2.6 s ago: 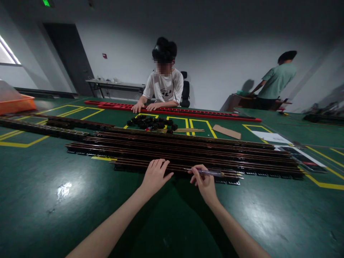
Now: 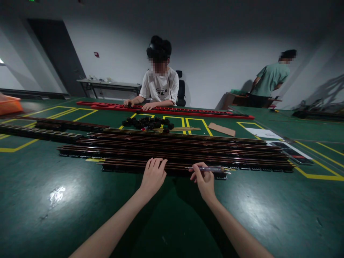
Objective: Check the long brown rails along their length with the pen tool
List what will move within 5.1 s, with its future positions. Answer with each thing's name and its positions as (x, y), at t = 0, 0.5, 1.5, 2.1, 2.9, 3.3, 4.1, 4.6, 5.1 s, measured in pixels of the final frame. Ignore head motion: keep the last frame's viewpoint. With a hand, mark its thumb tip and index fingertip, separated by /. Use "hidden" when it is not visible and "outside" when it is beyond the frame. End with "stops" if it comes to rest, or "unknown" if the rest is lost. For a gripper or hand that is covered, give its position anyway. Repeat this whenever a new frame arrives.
long brown rail with copper strips: (164, 169) (164, 169) (159, 169) (157, 168) (155, 169) (156, 169) (152, 168) (149, 168) (149, 168)

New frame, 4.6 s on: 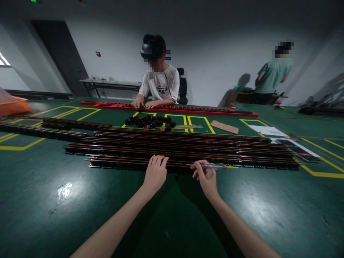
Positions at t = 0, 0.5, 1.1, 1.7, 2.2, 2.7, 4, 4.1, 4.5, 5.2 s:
long brown rail with copper strips: (152, 166) (151, 166) (148, 166) (146, 165) (143, 164) (143, 164) (140, 164) stops
left hand: (163, 166)/(169, 159) (164, 167)/(169, 159) (171, 167)/(166, 160) (167, 166)/(167, 159) (164, 166)/(168, 158) (163, 166)/(168, 159) (161, 167)/(168, 158) (160, 167)/(168, 158) (159, 166)/(167, 158) (171, 168)/(170, 158)

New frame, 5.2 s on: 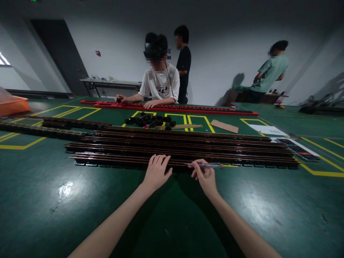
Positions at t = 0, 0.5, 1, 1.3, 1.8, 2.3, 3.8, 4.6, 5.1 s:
clear pen-style tester screwdriver: (206, 166) (206, 165) (206, 165) (206, 165) (206, 165) (208, 165) (209, 165) (212, 165) (219, 167)
long brown rail with copper strips: (138, 163) (138, 163) (137, 163) (137, 163) (135, 163) (135, 162) (133, 162) stops
left hand: (171, 167)/(170, 158) (170, 166)/(168, 158) (169, 165)/(169, 158) (168, 165)/(169, 158) (165, 165)/(169, 158) (165, 165)/(169, 158) (163, 165)/(168, 157) (163, 165)/(168, 157) (163, 164)/(163, 157)
right hand: (193, 162)/(192, 165) (193, 162)/(192, 165) (193, 161)/(193, 165) (193, 162)/(193, 165) (193, 162)/(192, 165) (196, 161)/(195, 164) (196, 160)/(196, 165) (198, 160)/(197, 164) (205, 160)/(204, 164)

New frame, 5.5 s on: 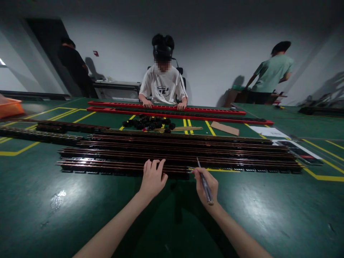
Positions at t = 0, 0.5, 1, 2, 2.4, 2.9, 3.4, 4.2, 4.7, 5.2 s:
clear pen-style tester screwdriver: (205, 185) (189, 185) (187, 185) (189, 181) (194, 180) (190, 182) (193, 181) (195, 180) (192, 179) (196, 178)
long brown rail with copper strips: (128, 168) (137, 169) (141, 170) (159, 174) (174, 174) (174, 174) (186, 175) (197, 175) (199, 176) (208, 176)
left hand: (163, 171)/(164, 160) (164, 180)/(172, 165) (164, 180)/(174, 165) (165, 176)/(170, 167) stops
right hand: (195, 171)/(191, 171) (184, 177)/(181, 177) (184, 177)/(183, 176) (190, 177)/(186, 170) (196, 179)/(191, 174) (192, 177)/(187, 174) (194, 179)/(189, 176) (196, 179)/(193, 175) (192, 176)/(190, 172) (200, 179)/(195, 173)

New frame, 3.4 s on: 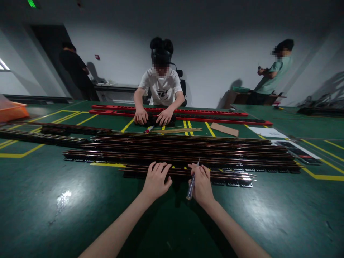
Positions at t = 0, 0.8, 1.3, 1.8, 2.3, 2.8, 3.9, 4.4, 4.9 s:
clear pen-style tester screwdriver: (193, 181) (195, 180) (193, 179) (196, 178) (196, 181) (192, 185) (178, 157) (170, 154) (168, 157)
long brown rail with copper strips: (187, 176) (197, 175) (199, 176) (208, 176) (208, 176) (204, 177) (200, 176) stops
left hand: (169, 176)/(171, 166) (168, 175)/(170, 165) (168, 175)/(171, 165) (167, 174)/(170, 165) (164, 174)/(165, 165) (151, 170)/(148, 162) (141, 164)/(147, 165) stops
right hand: (194, 179)/(189, 176) (197, 179)/(193, 175) (193, 176)/(191, 172) (200, 179)/(195, 173) (197, 178)/(193, 174) (196, 181)/(189, 178) (168, 156)/(165, 162) (160, 155)/(163, 159) (162, 153)/(161, 160)

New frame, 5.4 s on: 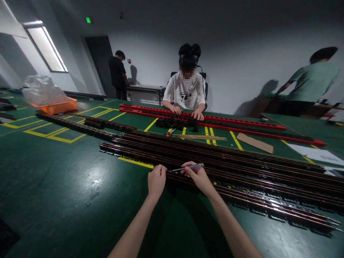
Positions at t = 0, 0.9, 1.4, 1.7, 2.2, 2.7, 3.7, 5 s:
clear pen-style tester screwdriver: (189, 168) (190, 170) (191, 170) (188, 170) (191, 171) (191, 170) (198, 171) (206, 171)
right hand: (184, 165)/(182, 167) (187, 168)/(182, 172) (188, 168)/(184, 172) (186, 168)/(180, 170) (188, 171)/(182, 171) (188, 168)/(182, 171) (195, 168)/(189, 172) (202, 169)/(198, 172)

